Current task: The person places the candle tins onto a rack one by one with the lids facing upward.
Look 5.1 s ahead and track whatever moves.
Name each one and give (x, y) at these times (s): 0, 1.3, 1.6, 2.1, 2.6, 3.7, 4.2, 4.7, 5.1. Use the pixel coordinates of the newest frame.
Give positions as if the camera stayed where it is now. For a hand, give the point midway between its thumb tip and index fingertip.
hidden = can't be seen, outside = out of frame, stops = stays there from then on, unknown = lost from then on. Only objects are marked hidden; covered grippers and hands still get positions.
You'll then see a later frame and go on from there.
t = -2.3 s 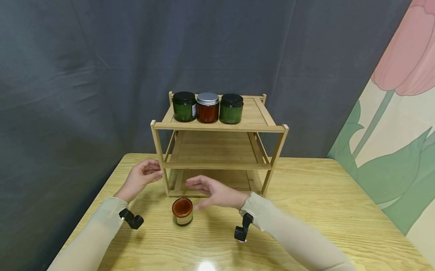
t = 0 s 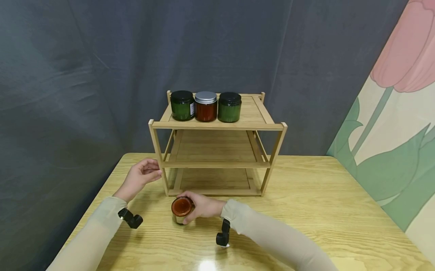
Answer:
amber candle jar with black lid and beige label: (181, 210) (182, 210) (182, 210) (182, 210) (184, 210) (187, 206) (188, 202) stops
right hand: (184, 211) (184, 210) (185, 210) (185, 211) (186, 210) (193, 204) (195, 201) stops

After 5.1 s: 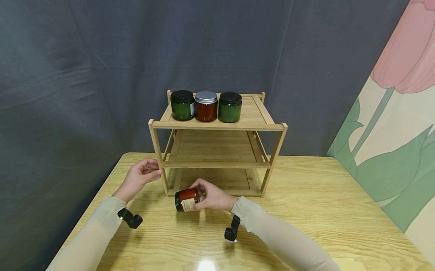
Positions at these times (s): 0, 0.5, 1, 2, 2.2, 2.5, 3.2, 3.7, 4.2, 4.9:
amber candle jar with black lid and beige label: (188, 199) (189, 198) (191, 197) (192, 194) (192, 194) (192, 194) (192, 196) (193, 196) (192, 195) (198, 184)
right hand: (195, 200) (198, 199) (196, 198) (198, 196) (197, 195) (196, 195) (196, 198) (197, 197) (197, 197) (202, 184)

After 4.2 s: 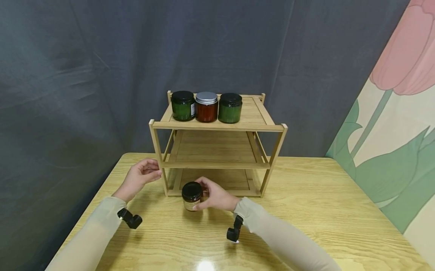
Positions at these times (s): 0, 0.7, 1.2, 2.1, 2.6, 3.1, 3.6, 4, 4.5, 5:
amber candle jar with black lid and beige label: (192, 196) (198, 184) (209, 173) (258, 113) (267, 96) (261, 98) (257, 102) (255, 106) (254, 108) (254, 109)
right hand: (197, 197) (202, 185) (213, 174) (261, 115) (269, 96) (265, 98) (262, 103) (259, 107) stops

